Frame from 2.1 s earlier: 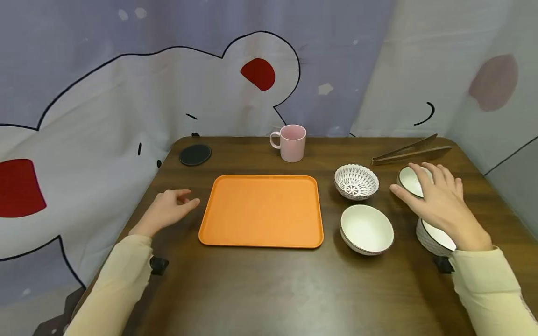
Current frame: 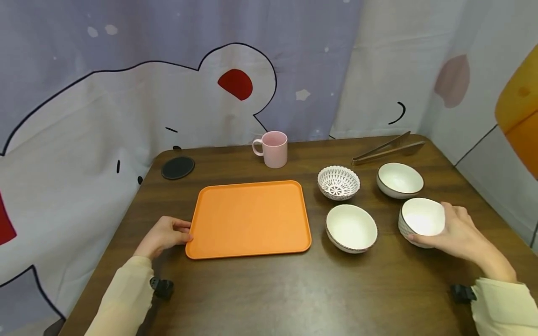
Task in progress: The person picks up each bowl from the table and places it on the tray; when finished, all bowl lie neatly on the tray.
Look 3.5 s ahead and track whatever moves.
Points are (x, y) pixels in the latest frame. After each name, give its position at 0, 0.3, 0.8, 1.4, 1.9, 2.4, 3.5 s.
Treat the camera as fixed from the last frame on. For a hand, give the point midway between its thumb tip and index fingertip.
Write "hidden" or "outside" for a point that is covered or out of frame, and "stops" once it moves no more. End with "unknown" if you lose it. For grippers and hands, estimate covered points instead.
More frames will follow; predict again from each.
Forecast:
white textured bowl with black rim: (422, 221) (422, 222) (422, 210) (407, 199) (383, 190) (345, 190) (278, 193)
right hand: (419, 219) (419, 218) (419, 205) (406, 194) (382, 187) (344, 187) (279, 192)

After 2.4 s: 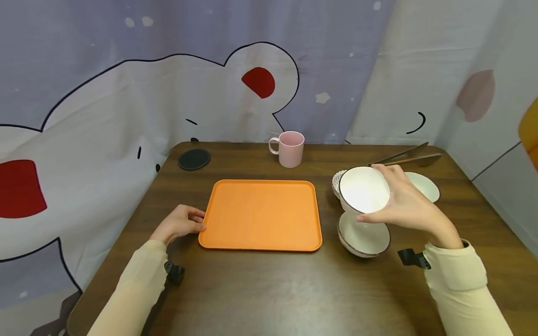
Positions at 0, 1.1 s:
white textured bowl with black rim: (364, 192) (297, 191)
right hand: (360, 191) (295, 191)

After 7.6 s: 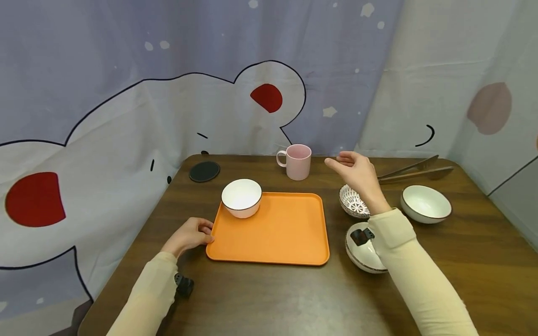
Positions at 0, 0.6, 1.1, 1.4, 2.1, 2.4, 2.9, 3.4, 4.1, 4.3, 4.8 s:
pale greenish bowl with brown rim: (425, 203) (425, 203) (425, 203) (425, 203) (425, 203) (425, 203) (425, 203) (424, 205) (423, 205) (423, 203) (429, 193)
right hand: (329, 156) (345, 157) (363, 156) (375, 157) (398, 170) (405, 180) (420, 193) (422, 204) (421, 204) (422, 202) (428, 193)

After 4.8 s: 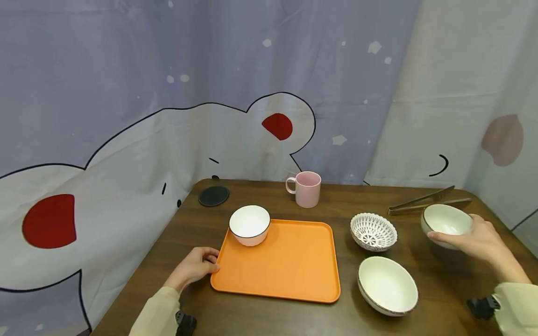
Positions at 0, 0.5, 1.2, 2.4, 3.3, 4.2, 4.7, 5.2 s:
pale greenish bowl with brown rim: (446, 225) (438, 217) (416, 215) (367, 212) (333, 213) (313, 219) (306, 224) (302, 225)
right hand: (446, 224) (436, 215) (412, 212) (362, 210) (330, 210) (310, 218) (304, 221) (300, 224)

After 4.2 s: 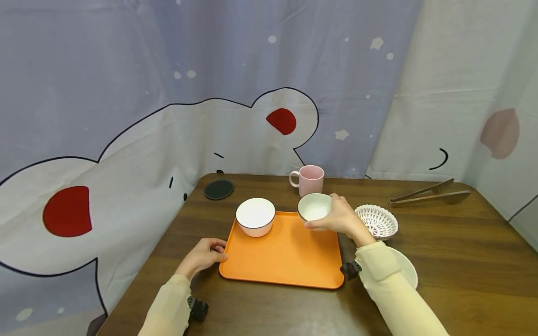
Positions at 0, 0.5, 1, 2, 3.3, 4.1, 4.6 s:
pale greenish bowl with brown rim: (317, 211) (311, 215) stops
right hand: (314, 210) (308, 214) (304, 216) (306, 215) (336, 223) (353, 237) (368, 249)

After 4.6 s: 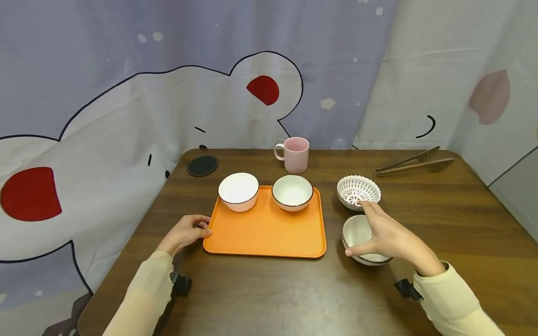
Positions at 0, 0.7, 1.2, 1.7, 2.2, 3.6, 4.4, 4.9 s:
cream bowl with brown rim: (368, 240) (367, 239) (367, 238) (365, 239) (356, 239) (325, 230) (305, 224) (294, 224)
right hand: (349, 223) (358, 235) (360, 236) (357, 238) (351, 237) (322, 227) (302, 226) (292, 225)

